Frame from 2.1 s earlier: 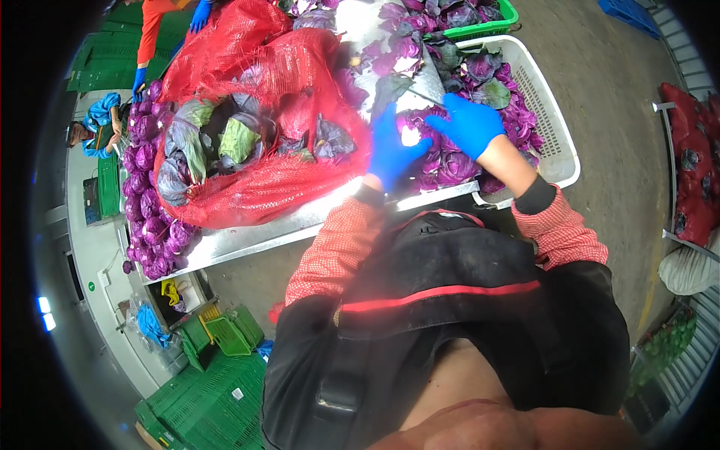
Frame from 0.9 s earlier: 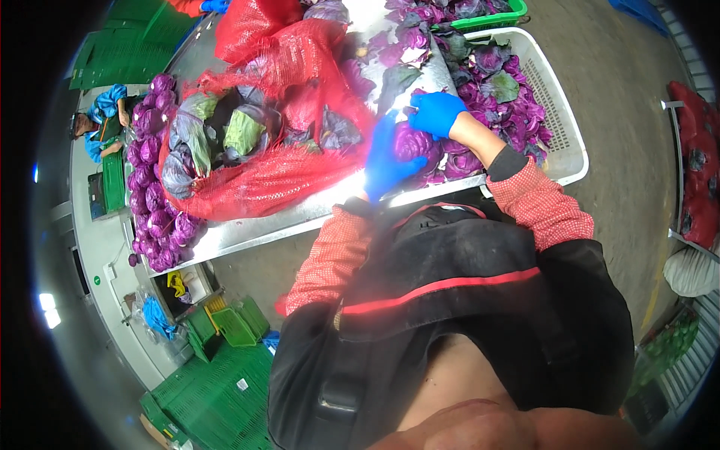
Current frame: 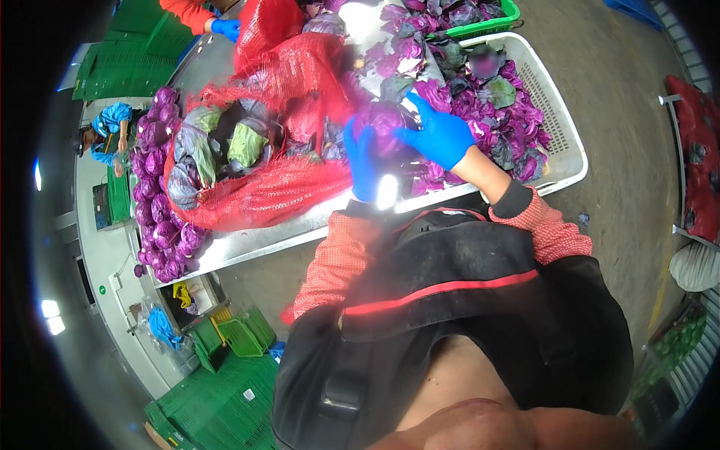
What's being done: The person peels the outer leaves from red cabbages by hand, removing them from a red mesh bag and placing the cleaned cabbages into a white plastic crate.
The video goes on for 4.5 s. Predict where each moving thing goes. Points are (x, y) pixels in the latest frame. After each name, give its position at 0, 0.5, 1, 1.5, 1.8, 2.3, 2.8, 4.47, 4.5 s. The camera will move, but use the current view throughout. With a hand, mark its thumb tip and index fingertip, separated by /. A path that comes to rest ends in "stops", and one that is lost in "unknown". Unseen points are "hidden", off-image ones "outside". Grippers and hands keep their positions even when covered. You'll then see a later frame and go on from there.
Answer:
red cabbage: (382, 128) (381, 138) (386, 142) (366, 144) (287, 183) (166, 231) (190, 234) stops
small knife: hidden hidden hidden (361, 106) (288, 146) (284, 143) (308, 132) (355, 46) (361, 41)
left hand: (376, 135)/(371, 115) (351, 134)/(383, 115) (345, 132)/(396, 122) (311, 165)/(329, 144) (247, 208)/(263, 177) (152, 248)/(160, 231) (151, 191)/(156, 174) (311, 82)/(303, 73) (317, 76)/(308, 68)
right hand: (406, 127)/(412, 101) (438, 110)/(439, 84) (410, 140)/(405, 106) (376, 117)/(366, 131) (308, 163)/(304, 164) (297, 160)/(296, 160) (317, 161)/(313, 150) (348, 65)/(358, 57) (351, 65)/(358, 55)

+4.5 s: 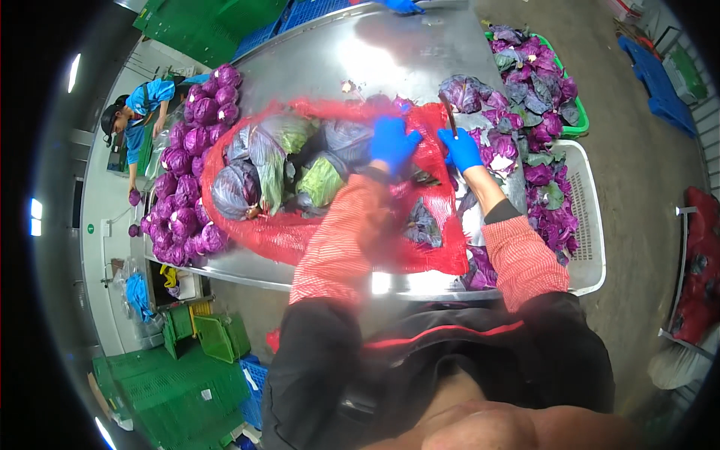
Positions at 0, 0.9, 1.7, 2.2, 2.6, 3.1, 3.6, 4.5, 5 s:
large red cabbage: hidden (362, 184) (429, 215) (455, 218) (472, 216) (475, 203) (474, 199) (465, 233) (497, 260)
small knife: (451, 120) (454, 115) (465, 204) (499, 167) (504, 194) (504, 198) hidden hidden hidden
left hand: (406, 144)/(399, 131) (407, 162)/(388, 151) (407, 229)/(391, 199) (460, 229)/(443, 196) (491, 237)/(483, 186) (483, 194)/(464, 169) (486, 189)/(475, 172) (469, 248)/(456, 210) (466, 237)/(462, 205)
right hand: (436, 142)/(443, 132) (445, 138)/(447, 140) (462, 222)/(465, 210) (500, 186)/(494, 201) (502, 220)/(503, 203) (503, 214)/(499, 214) (506, 212)/(499, 213) (493, 231)/(496, 211) (552, 202)/(558, 190)

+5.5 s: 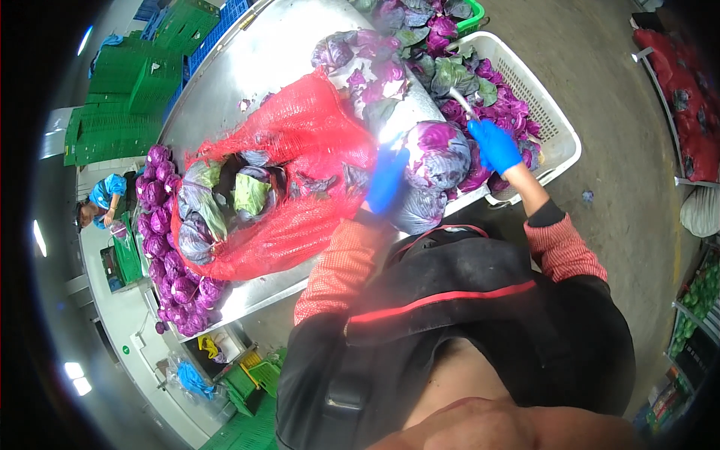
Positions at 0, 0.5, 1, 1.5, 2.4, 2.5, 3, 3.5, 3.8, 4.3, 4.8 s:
large red cabbage: (436, 155) (397, 152) (400, 154) (398, 150) (392, 156) (397, 154) (398, 147) (389, 161) (393, 156) (399, 147) (408, 143)
small knife: (464, 105) (446, 114) (427, 124) (407, 135) (406, 118) (409, 115) (425, 126) (419, 121) (416, 118) (409, 112) (420, 97)
left hand: (412, 152)/(406, 133) (400, 157)/(375, 122) (394, 153)/(370, 130) (400, 142)/(378, 116) (396, 158)/(355, 136) (399, 157)/(356, 130) (400, 140)/(363, 132) (385, 169)/(356, 148) (387, 163)/(357, 146) (401, 160)/(365, 112) (433, 144)/(389, 108)
right hand: (467, 128)/(471, 135) (411, 134)/(417, 121) (461, 104)/(464, 96) (428, 145)/(432, 139) (418, 130)/(425, 120) (416, 135)/(422, 125) (429, 146)/(433, 139) (437, 107)/(443, 105) (422, 143)/(424, 134) (418, 141)/(423, 114) (447, 134)/(451, 133)

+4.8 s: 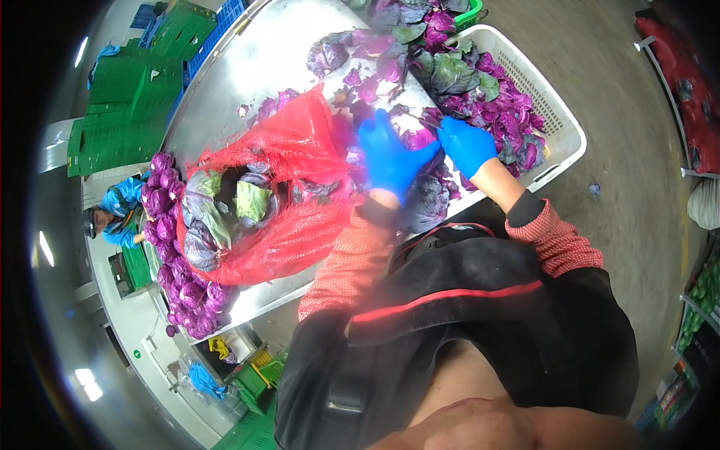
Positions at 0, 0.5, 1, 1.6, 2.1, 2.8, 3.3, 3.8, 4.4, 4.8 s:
large red cabbage: (407, 144) (410, 151) (403, 151) (404, 155) (397, 160) (391, 150) (413, 149) (401, 136) (396, 133) (404, 134)
small knife: (419, 95) (429, 82) (424, 122) (426, 126) (422, 120) hidden hidden (411, 118) (410, 103) (437, 94)
left hand: (433, 145)/(386, 109) (420, 170)/(381, 129) (421, 165)/(372, 128) (429, 171)/(378, 136) (412, 181)/(365, 143) (401, 168)/(361, 129) (403, 167)/(389, 114) (412, 133)/(369, 108) (407, 129)/(374, 102) (420, 135)/(383, 102)
right hand: (448, 133)/(451, 131) (434, 103)/(440, 101) (428, 149)/(433, 136) (424, 154)/(427, 132) (418, 134)/(421, 139) (410, 154)/(410, 133) (420, 125)/(420, 111) (438, 131)/(438, 129) (434, 117)/(438, 115) (458, 104)/(462, 103)

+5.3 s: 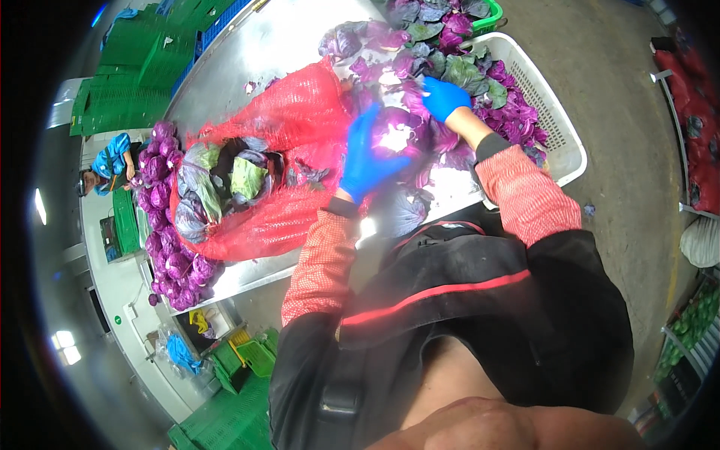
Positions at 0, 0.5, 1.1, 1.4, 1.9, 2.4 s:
small knife: (441, 115) (440, 136) (407, 110) hidden hidden hidden
left hand: (410, 157)/(379, 108) (408, 139)/(364, 109) (410, 155)/(366, 116) (398, 158)/(358, 120) (402, 155)/(365, 114) (392, 160)/(360, 120)
right hand: (419, 97)/(425, 87) (458, 144)/(461, 142) (417, 129)/(420, 117) (429, 126)/(428, 109) (420, 117)/(420, 109) (418, 129)/(419, 115)

